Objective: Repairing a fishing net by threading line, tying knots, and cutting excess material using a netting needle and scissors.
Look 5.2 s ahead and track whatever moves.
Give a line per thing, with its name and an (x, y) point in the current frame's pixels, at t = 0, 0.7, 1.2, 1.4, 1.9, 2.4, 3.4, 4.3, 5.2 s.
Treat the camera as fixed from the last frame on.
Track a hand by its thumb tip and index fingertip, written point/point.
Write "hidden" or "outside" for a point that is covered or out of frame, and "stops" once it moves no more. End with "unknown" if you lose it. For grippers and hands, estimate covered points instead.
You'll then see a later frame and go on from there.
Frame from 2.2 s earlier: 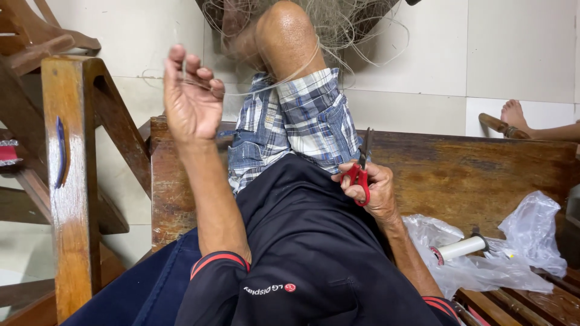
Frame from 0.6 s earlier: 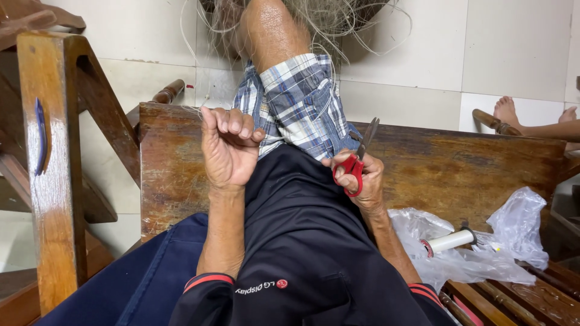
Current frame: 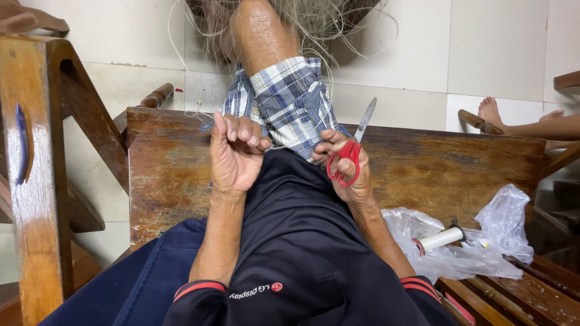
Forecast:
red-handled scissors: (352, 147) (356, 135) (362, 138) (366, 137) (358, 133) (346, 129) (343, 126) (372, 158) (377, 136)
strand of clear fishing line: (279, 148) (287, 151) (288, 152) (288, 152) (289, 152) (298, 150) (295, 152) (302, 149) (313, 131)
left hand: (214, 115)/(231, 139) (224, 116)/(241, 141) (228, 116)/(244, 141) (228, 115)/(244, 141) (228, 116)/(244, 141) (229, 115)/(245, 141) (229, 116)/(244, 142) (235, 114)/(254, 133) (261, 114)/(286, 103)
right hand: (339, 162)/(332, 150) (333, 140)/(344, 130) (341, 141)/(354, 129) (345, 137)/(359, 125) (332, 142)/(355, 120) (324, 138)/(347, 118) (326, 129)/(343, 120) (339, 168)/(353, 150) (366, 151)/(366, 126)

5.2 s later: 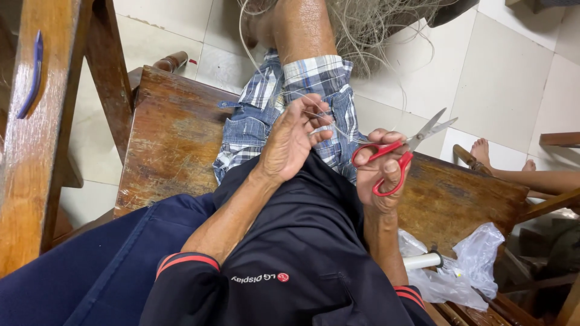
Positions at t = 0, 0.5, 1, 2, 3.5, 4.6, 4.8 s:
red-handled scissors: (401, 150) (427, 150) (439, 145) (440, 145) (554, 160) (509, 148) (506, 148)
strand of clear fishing line: (340, 132) (325, 117) (326, 126) (329, 122) (361, 83) (323, 87) (325, 88)
left hand: (293, 104)/(317, 99) (247, 73)/(270, 70) (233, 72)/(265, 75) (201, 69)/(227, 89) outside/(223, 22) outside/(168, 9) outside/(167, 8)
right hand: (387, 163)/(392, 139) (415, 161)/(416, 139) (436, 149)/(433, 132) (437, 149)/(429, 134) (552, 164)/(554, 143) (507, 148)/(505, 133) (502, 148)/(497, 135)

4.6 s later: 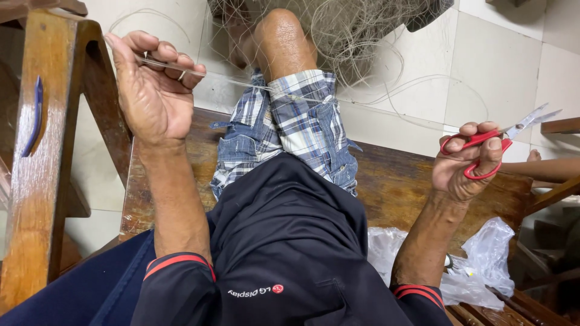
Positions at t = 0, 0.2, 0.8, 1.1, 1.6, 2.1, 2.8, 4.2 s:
red-handled scissors: (495, 139) (491, 140) (464, 136) (452, 132) (461, 139) (459, 140) (444, 134) (362, 164)
strand of clear fishing line: (304, 99) (306, 99) (305, 113) (297, 116) (305, 114) (311, 114) (296, 112) (309, 146)
left hand: (109, 40)/(152, 43) (104, 41)/(151, 43) (129, 69)/(166, 73) (145, 89)/(180, 91) (142, 77)/(174, 80) (146, 79)/(174, 82) (157, 86)/(187, 87) (283, 124)/(307, 118)
right hand: (493, 140)/(489, 126) (488, 140)/(482, 128) (463, 134)/(455, 127) (452, 128)/(445, 121) (456, 137)/(448, 130) (450, 140)/(444, 131) (443, 129)/(437, 121) (356, 187)/(345, 157)

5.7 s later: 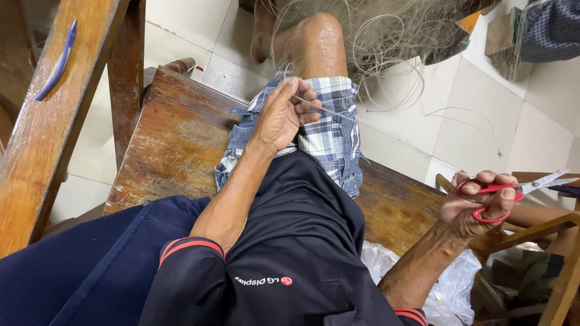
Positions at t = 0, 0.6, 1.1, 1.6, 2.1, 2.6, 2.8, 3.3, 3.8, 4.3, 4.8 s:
red-handled scissors: (509, 191) (524, 196) (546, 189) (544, 190) (534, 188) (534, 191) (534, 189) (528, 189) (519, 194) (508, 204) (515, 207)
strand of clear fishing line: (358, 123) (365, 116) (362, 113) (363, 119) (361, 112) (363, 115) (365, 111) (344, 119) (345, 118) (335, 117) (332, 121)
left hand: (294, 80)/(303, 87) (243, 40)/(259, 49) (222, 36)/(231, 37) (201, 39)/(207, 42) (166, 22)/(178, 11) (183, 18)/(201, 18) (187, 31)/(195, 38) (190, 49)/(190, 57) (196, 57)/(204, 64) (185, 81)/(192, 76) (220, 87)/(216, 87)
right hand: (510, 189)/(508, 179) (529, 197)/(521, 181) (546, 190)/(536, 174) (538, 187)/(537, 178) (528, 184)/(525, 174) (527, 186)/(527, 179) (528, 186)/(528, 178) (528, 184)/(527, 178) (535, 183)/(527, 178) (462, 171)/(505, 188) (460, 191)/(516, 182)

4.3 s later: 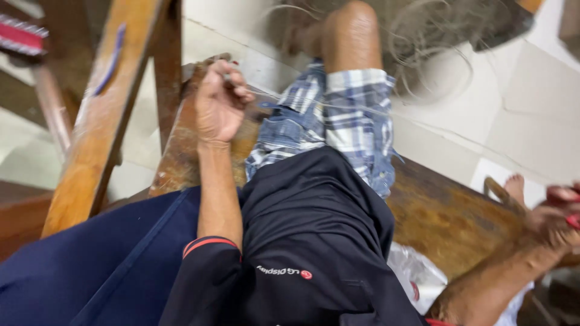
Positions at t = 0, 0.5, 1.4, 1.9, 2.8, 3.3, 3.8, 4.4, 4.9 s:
red-handled scissors: (571, 213) outside hidden hidden outside outside outside outside outside
strand of clear fishing line: (367, 110) (365, 115) (365, 113) (375, 111) (405, 109) (384, 110) (390, 123) (392, 119) (379, 122)
left hand: (219, 76)/(226, 70) (252, 81)/(248, 81) (258, 74)/(258, 75) (253, 70)/(251, 73) (304, 100)/(303, 99) (274, 85)/(276, 87) (249, 78)/(251, 79) (240, 75)/(240, 78) (231, 76)/(230, 82)
right hand: (514, 173)/(568, 194) (510, 195)/outside unknown

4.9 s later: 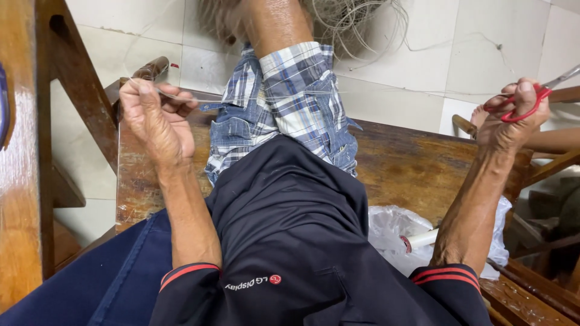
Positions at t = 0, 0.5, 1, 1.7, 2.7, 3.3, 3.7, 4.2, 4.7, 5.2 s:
red-handled scissors: (535, 93) outside outside outside (563, 117) (563, 123) (516, 125) (529, 105) (574, 108) (572, 107)
strand of clear fishing line: (322, 92) (344, 82) (415, 89) (416, 106) (382, 127) (382, 122) (365, 116) (365, 119) (394, 111) (397, 104)
left hand: (145, 84)/(149, 90) (190, 68)/(185, 63) (277, 105)/(286, 102) (322, 70)/(331, 57) (291, 111)/(303, 106) (298, 106)/(299, 111) (273, 91)/(272, 99) (321, 110)/(320, 108) (353, 108)/(352, 112) (337, 101)/(336, 104)
right hand: (528, 79)/(525, 82) (576, 110)/outside outside outside (559, 107)/(560, 104) (559, 113)/(559, 107) (508, 116)/(510, 112) (531, 99)/(521, 91) (578, 107)/(568, 93) (573, 104)/(562, 94)

